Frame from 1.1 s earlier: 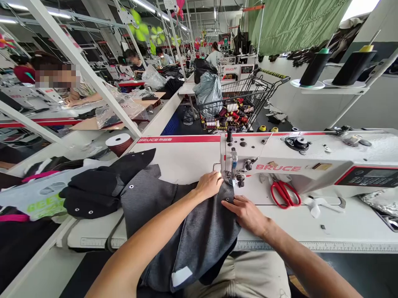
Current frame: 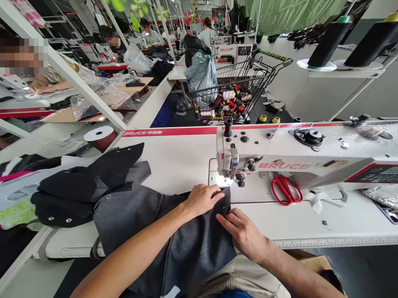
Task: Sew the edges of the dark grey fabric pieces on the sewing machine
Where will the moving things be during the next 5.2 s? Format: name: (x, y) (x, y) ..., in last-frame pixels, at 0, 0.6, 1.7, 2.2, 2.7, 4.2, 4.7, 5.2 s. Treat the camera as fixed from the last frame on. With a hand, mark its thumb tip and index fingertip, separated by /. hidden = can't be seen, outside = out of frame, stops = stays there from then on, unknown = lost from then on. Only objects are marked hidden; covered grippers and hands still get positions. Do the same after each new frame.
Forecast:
dark grey fabric piece with eyelets: (171, 234) (170, 230) (172, 230) (170, 227) (167, 222) (186, 222) (177, 235) (172, 240)
left hand: (223, 194)/(219, 195) (221, 192)/(215, 196) (221, 185)/(221, 186) (220, 182)/(221, 183) (220, 181)/(221, 183) (224, 181)/(224, 178) (227, 222)/(226, 208) (223, 268)/(217, 236)
right hand: (229, 226)/(214, 217) (230, 219)/(219, 211) (231, 207)/(216, 197) (233, 206)/(216, 194) (232, 206)/(215, 194) unknown

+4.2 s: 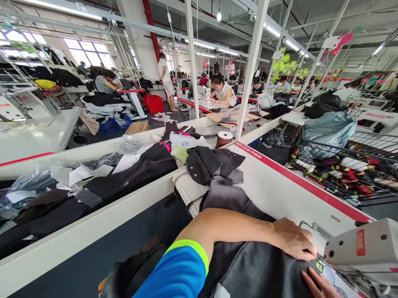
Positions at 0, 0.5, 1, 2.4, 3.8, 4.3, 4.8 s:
dark grey fabric piece with eyelets: (243, 248) (244, 256) (252, 261) (251, 254) (255, 235) (261, 234) (261, 235)
left hand: (316, 261)/(315, 256) outside outside (286, 284)/(302, 296) outside (313, 278)/(324, 292) (315, 269)/(315, 273)

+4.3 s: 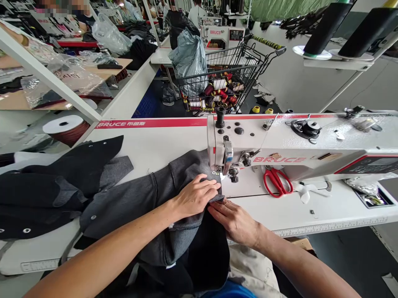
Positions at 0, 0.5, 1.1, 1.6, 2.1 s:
dark grey fabric piece with eyelets: (165, 207) (169, 205) (159, 208) (168, 222) (176, 223)
left hand: (212, 193)/(220, 192) (213, 184)/(216, 185) (196, 225)/(211, 199) (156, 204)/(177, 201) (152, 221)/(186, 200)
right hand: (220, 220)/(206, 209) (223, 221)/(207, 202) (227, 253)/(213, 242) (205, 289)/(194, 290) (208, 215)/(210, 202)

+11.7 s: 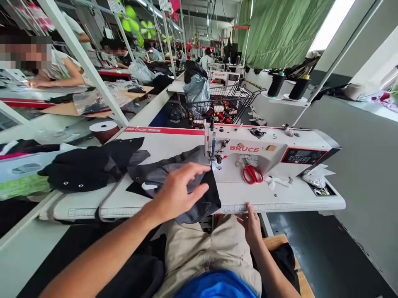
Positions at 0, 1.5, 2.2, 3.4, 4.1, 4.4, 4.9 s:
dark grey fabric piece with eyelets: (183, 182) (185, 170) (185, 168) (183, 160) (184, 154) stops
left hand: (205, 187)/(207, 173) (195, 202)/(199, 201) (204, 200)/(205, 196) (202, 196)/(207, 190) (203, 180)/(206, 178) (202, 176)/(205, 173) (192, 174)/(197, 177)
right hand: (247, 206)/(244, 207) (207, 221)/(203, 220) (207, 211)/(202, 207) (204, 201)/(206, 203) (206, 191)/(203, 190) (208, 193)/(201, 187) (198, 203)/(194, 199)

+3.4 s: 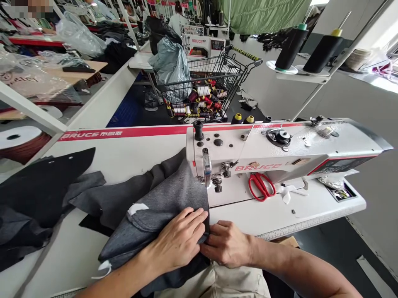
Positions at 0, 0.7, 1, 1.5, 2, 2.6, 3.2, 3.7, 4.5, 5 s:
dark grey fabric piece with eyelets: (155, 211) (157, 196) (156, 198) (159, 207) (167, 214) (167, 232) (175, 227) (173, 209) (176, 203) (176, 201)
left hand: (200, 239)/(206, 227) (198, 211)/(202, 205) (195, 207)/(200, 200) (178, 217)/(188, 217) (197, 213)/(207, 198) (180, 197)/(187, 196) (198, 229)/(199, 213) (185, 237)/(195, 218) (191, 229)/(205, 218) (195, 226)/(206, 222)
right hand: (205, 251)/(208, 251) (205, 226)/(199, 226) (209, 231)/(197, 225) (196, 255)/(189, 247) (207, 247)/(203, 241) (198, 224)/(197, 204) (186, 257)/(179, 249) (215, 242)/(206, 224) (211, 242)/(203, 237) (210, 243)/(201, 234)

